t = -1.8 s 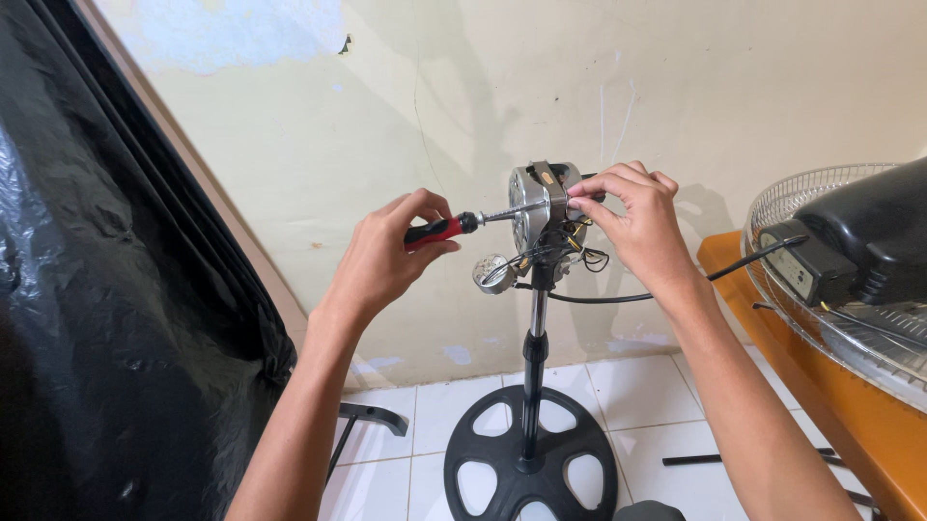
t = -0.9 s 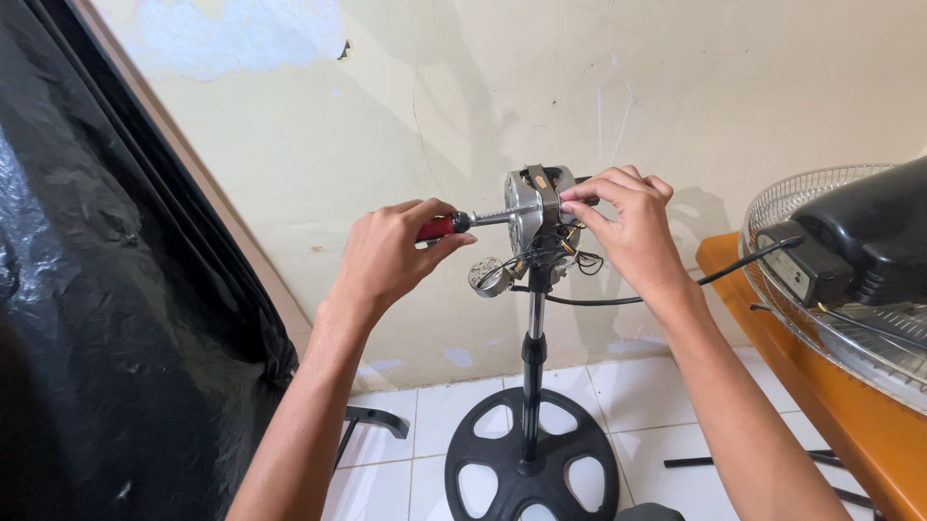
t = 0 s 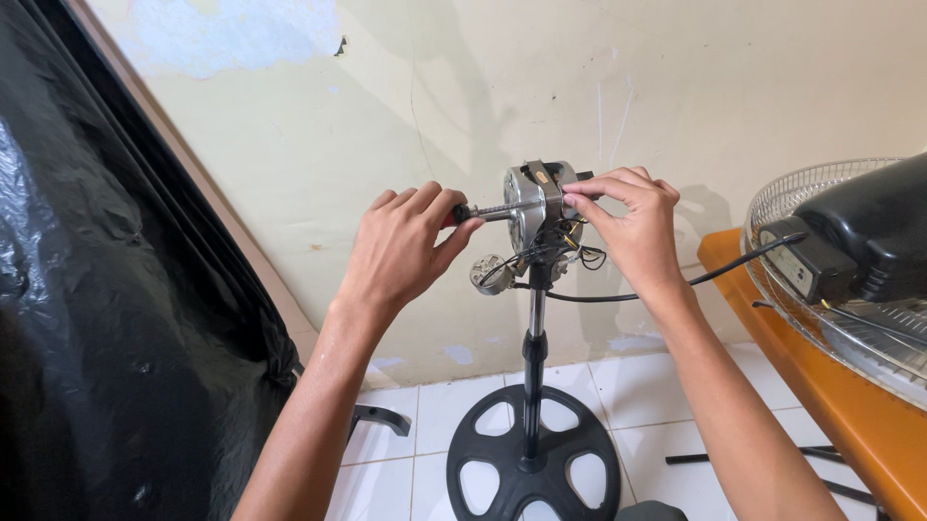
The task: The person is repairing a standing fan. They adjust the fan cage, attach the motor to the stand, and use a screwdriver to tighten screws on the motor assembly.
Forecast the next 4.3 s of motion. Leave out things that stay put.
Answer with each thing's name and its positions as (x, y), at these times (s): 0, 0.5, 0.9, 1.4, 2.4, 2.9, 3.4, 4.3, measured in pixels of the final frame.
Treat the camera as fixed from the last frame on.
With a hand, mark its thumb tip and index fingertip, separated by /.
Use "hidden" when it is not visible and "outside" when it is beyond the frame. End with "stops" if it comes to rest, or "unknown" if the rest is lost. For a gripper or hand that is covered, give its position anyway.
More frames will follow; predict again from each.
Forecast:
left hand: (477, 223)/(453, 216) (472, 232)/(453, 202) (479, 237)/(451, 223) (463, 232)/(443, 222) (452, 234)/(446, 212) (459, 235)/(440, 221) (443, 236)/(440, 213) (446, 220)/(443, 223)
right hand: (567, 199)/(571, 189) (567, 203)/(568, 195) (566, 203)/(567, 197) (565, 206)/(568, 202) (568, 206)/(570, 195) (567, 210)/(569, 199) (568, 213)/(566, 194) (542, 255)/(562, 185)

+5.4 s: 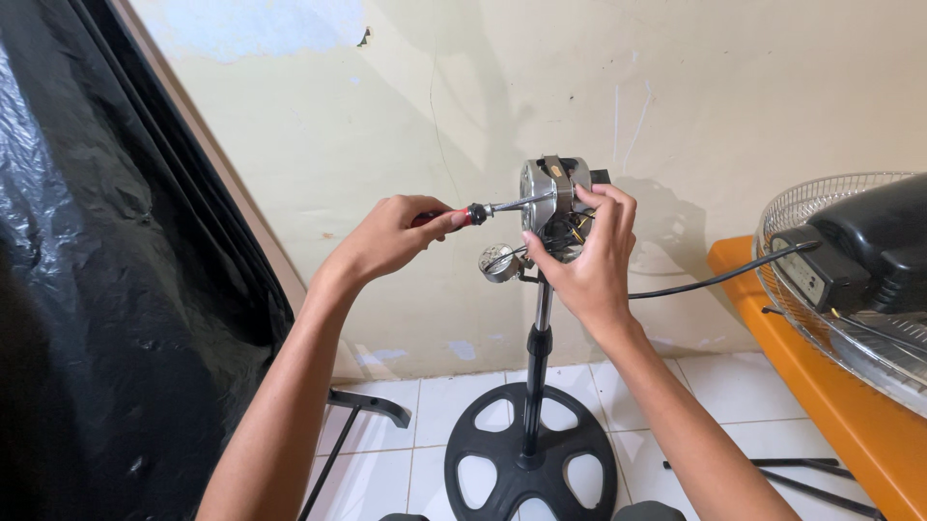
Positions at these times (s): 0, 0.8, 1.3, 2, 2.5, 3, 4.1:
left hand: (466, 217)/(450, 229) (468, 231)/(453, 211) (466, 211)/(454, 214) (473, 233)/(472, 202) (488, 218)/(479, 248) (496, 224)/(463, 224) (485, 217)/(469, 243)

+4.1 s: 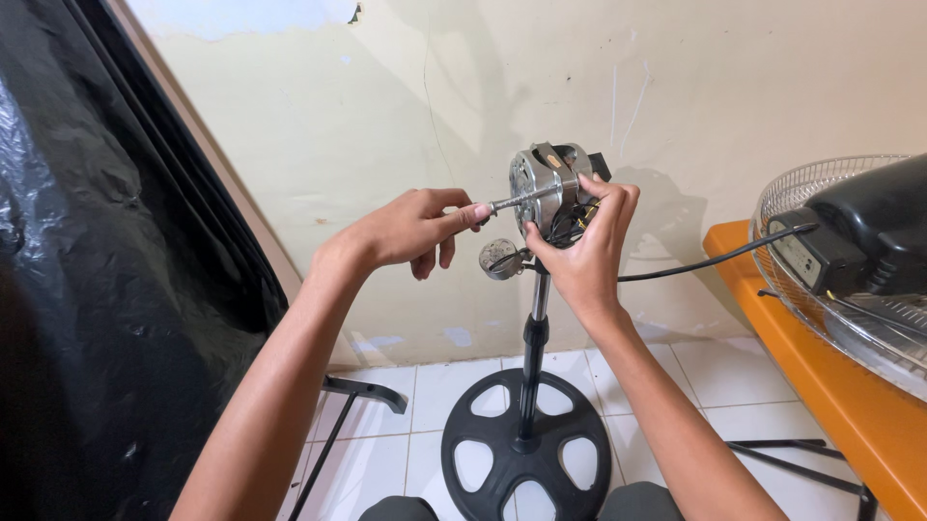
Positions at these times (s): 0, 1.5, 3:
left hand: (485, 209)/(468, 236) (494, 220)/(451, 223) (486, 219)/(468, 208)

